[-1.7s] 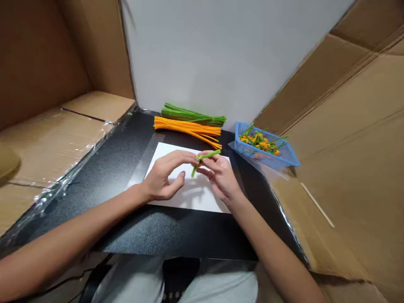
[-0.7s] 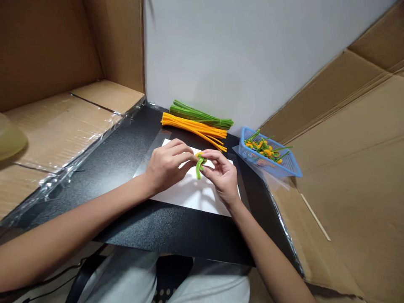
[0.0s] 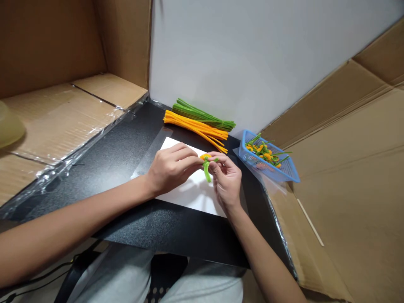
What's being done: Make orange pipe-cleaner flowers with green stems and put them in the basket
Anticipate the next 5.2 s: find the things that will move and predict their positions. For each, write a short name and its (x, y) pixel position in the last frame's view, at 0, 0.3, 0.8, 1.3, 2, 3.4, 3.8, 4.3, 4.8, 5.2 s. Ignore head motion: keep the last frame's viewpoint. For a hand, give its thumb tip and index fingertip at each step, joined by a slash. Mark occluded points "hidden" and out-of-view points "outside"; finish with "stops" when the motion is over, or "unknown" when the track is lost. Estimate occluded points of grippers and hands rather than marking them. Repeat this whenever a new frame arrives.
left hand: (203, 165)/(203, 164) (203, 164)/(202, 163) (204, 164)/(204, 167) (210, 165)/(207, 171) (205, 157)/(202, 162) (211, 163)/(204, 172) (207, 158)/(202, 155) (209, 162)/(202, 156) (207, 166)/(198, 161) (205, 166)/(201, 166)
right hand: (209, 162)/(209, 160) (208, 162)/(207, 158) (209, 162)/(209, 164) (212, 164)/(212, 164) (210, 161)/(205, 160) (210, 166)/(206, 165) (205, 165)/(206, 161) (206, 165)/(205, 166) (206, 165)/(204, 167) (205, 169)/(205, 164)

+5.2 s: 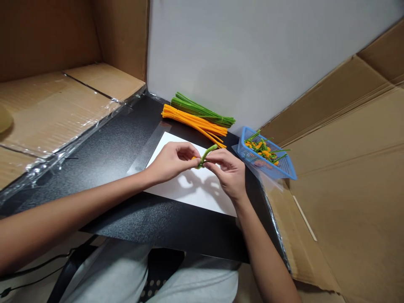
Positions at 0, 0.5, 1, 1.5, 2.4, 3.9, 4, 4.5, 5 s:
orange pipe-cleaner flower with green stem: (203, 159) (205, 162) (204, 163) (203, 158) (199, 158) (198, 162) (198, 162) (202, 167) (198, 168)
left hand: (204, 162)/(200, 161) (207, 171)/(209, 160) (205, 161)/(209, 159) (206, 162)/(210, 151) (199, 159)/(200, 146) (202, 155)/(203, 152) (202, 155)/(203, 154) (204, 160)/(203, 160) (206, 162)/(203, 166)
right hand: (204, 164)/(204, 160) (204, 165)/(207, 164) (202, 171)/(205, 167) (203, 164)/(203, 163) (203, 164)/(202, 167) (203, 163)/(203, 164) (204, 163)/(203, 165) (200, 169)/(198, 170) (199, 176)/(193, 172)

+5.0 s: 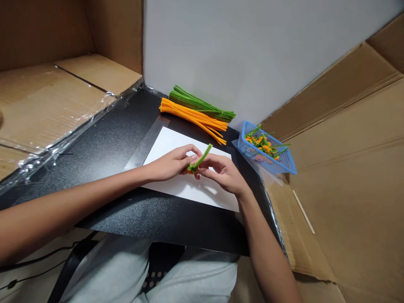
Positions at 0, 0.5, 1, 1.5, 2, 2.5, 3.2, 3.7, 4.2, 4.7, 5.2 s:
orange pipe-cleaner flower with green stem: (196, 163) (195, 171) (201, 158) (203, 169) (204, 167) (201, 164) (202, 153) (199, 152) (196, 153) (197, 150) (199, 155)
left hand: (205, 156)/(202, 161) (204, 155)/(197, 169) (204, 154)/(200, 162) (208, 164)/(202, 173) (208, 162)/(202, 173) (205, 156)/(202, 166) (201, 152)/(204, 158) (200, 150)/(201, 152) (199, 149)/(196, 149) (197, 144)/(194, 145) (200, 147)/(198, 146)
right hand: (198, 170)/(191, 168) (194, 176)/(197, 170) (194, 160)/(201, 158) (199, 173)/(203, 167) (197, 169)/(207, 169) (197, 165)/(196, 171) (203, 153)/(205, 155) (201, 164)/(194, 159) (198, 167)/(187, 169) (198, 156)/(201, 149) (198, 155)/(200, 156)

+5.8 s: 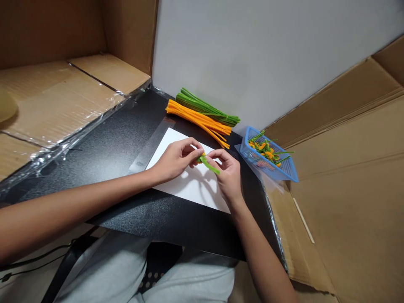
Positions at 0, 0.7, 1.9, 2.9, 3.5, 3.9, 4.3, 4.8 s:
orange pipe-cleaner flower with green stem: (205, 160) (205, 159) (202, 159) (202, 156) (192, 163) (189, 161) stops
left hand: (207, 151)/(203, 154) (206, 159)/(204, 156) (205, 156)/(200, 157) (206, 153)/(206, 152) (203, 140)/(194, 160) (202, 135)/(195, 158) (200, 132)/(191, 160) (201, 133)/(188, 159)
right hand: (204, 157)/(206, 158) (205, 156)/(209, 161) (204, 157)/(206, 156) (204, 157)/(203, 154) (203, 161)/(198, 160) (195, 168)/(189, 163) (198, 165)/(192, 162) (197, 164)/(193, 164)

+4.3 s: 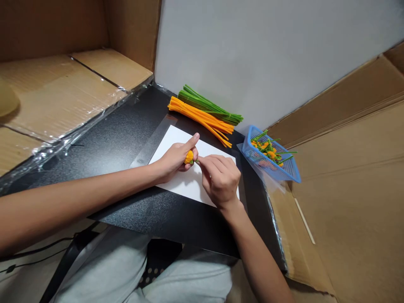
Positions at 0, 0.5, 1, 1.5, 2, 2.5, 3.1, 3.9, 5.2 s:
orange pipe-cleaner flower with green stem: (191, 159) (191, 157) (281, 133) hidden hidden hidden hidden hidden hidden
orange pipe cleaner: hidden hidden hidden hidden (207, 122) (207, 122) (206, 123) (206, 132) (182, 140)
orange pipe cleaner: hidden hidden hidden hidden (207, 125) (207, 125) (207, 126) (208, 136) (250, 208)
left hand: (203, 130)/(193, 158) (204, 131)/(190, 157) (201, 134)/(201, 141) (199, 136)/(197, 141) (185, 118)/(190, 108) (181, 116)/(185, 114) (181, 117)/(186, 111) (200, 155)/(211, 146) (205, 137)/(213, 133)
right hand: (200, 163)/(194, 160) (200, 162)/(195, 162) (283, 141)/(277, 138) (251, 158)/(245, 151) (216, 137)/(212, 136) (216, 133)/(213, 136) (218, 137)/(213, 138) (214, 149)/(211, 151) (222, 147)/(217, 136)

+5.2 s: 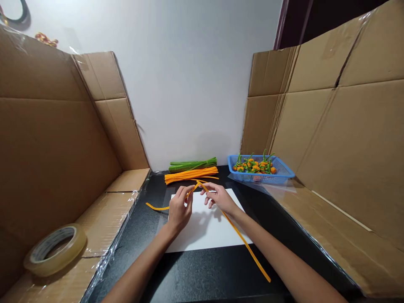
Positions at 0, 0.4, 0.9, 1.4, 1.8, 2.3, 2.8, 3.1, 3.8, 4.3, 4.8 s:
orange pipe cleaner: (170, 208) (171, 209) (172, 211) (172, 211) (172, 212) (171, 212) (171, 210) (171, 209) (169, 202) (169, 199) (167, 204)
orange pipe cleaner: (235, 228) (234, 233) (231, 240) (229, 242) (228, 242) (227, 244) (224, 246) (227, 246) (247, 247) (238, 247) (240, 240)
left hand: (191, 194)/(195, 188) (195, 192)/(197, 192) (195, 195)/(196, 194) (194, 197)/(198, 192) (194, 198)/(198, 192) (200, 196)/(200, 192) (200, 197)/(201, 194) (199, 197)/(201, 197) (195, 197)/(196, 198) (193, 199)/(197, 202) (194, 201)/(195, 203)
right hand: (205, 193)/(200, 187) (202, 188)/(198, 191) (201, 190)/(200, 188) (202, 190)/(201, 188) (203, 190)/(203, 189) (201, 192)/(201, 192) (201, 191)/(202, 197) (200, 192)/(202, 197) (199, 197)/(197, 199) (198, 203)/(200, 207) (200, 204)/(200, 207)

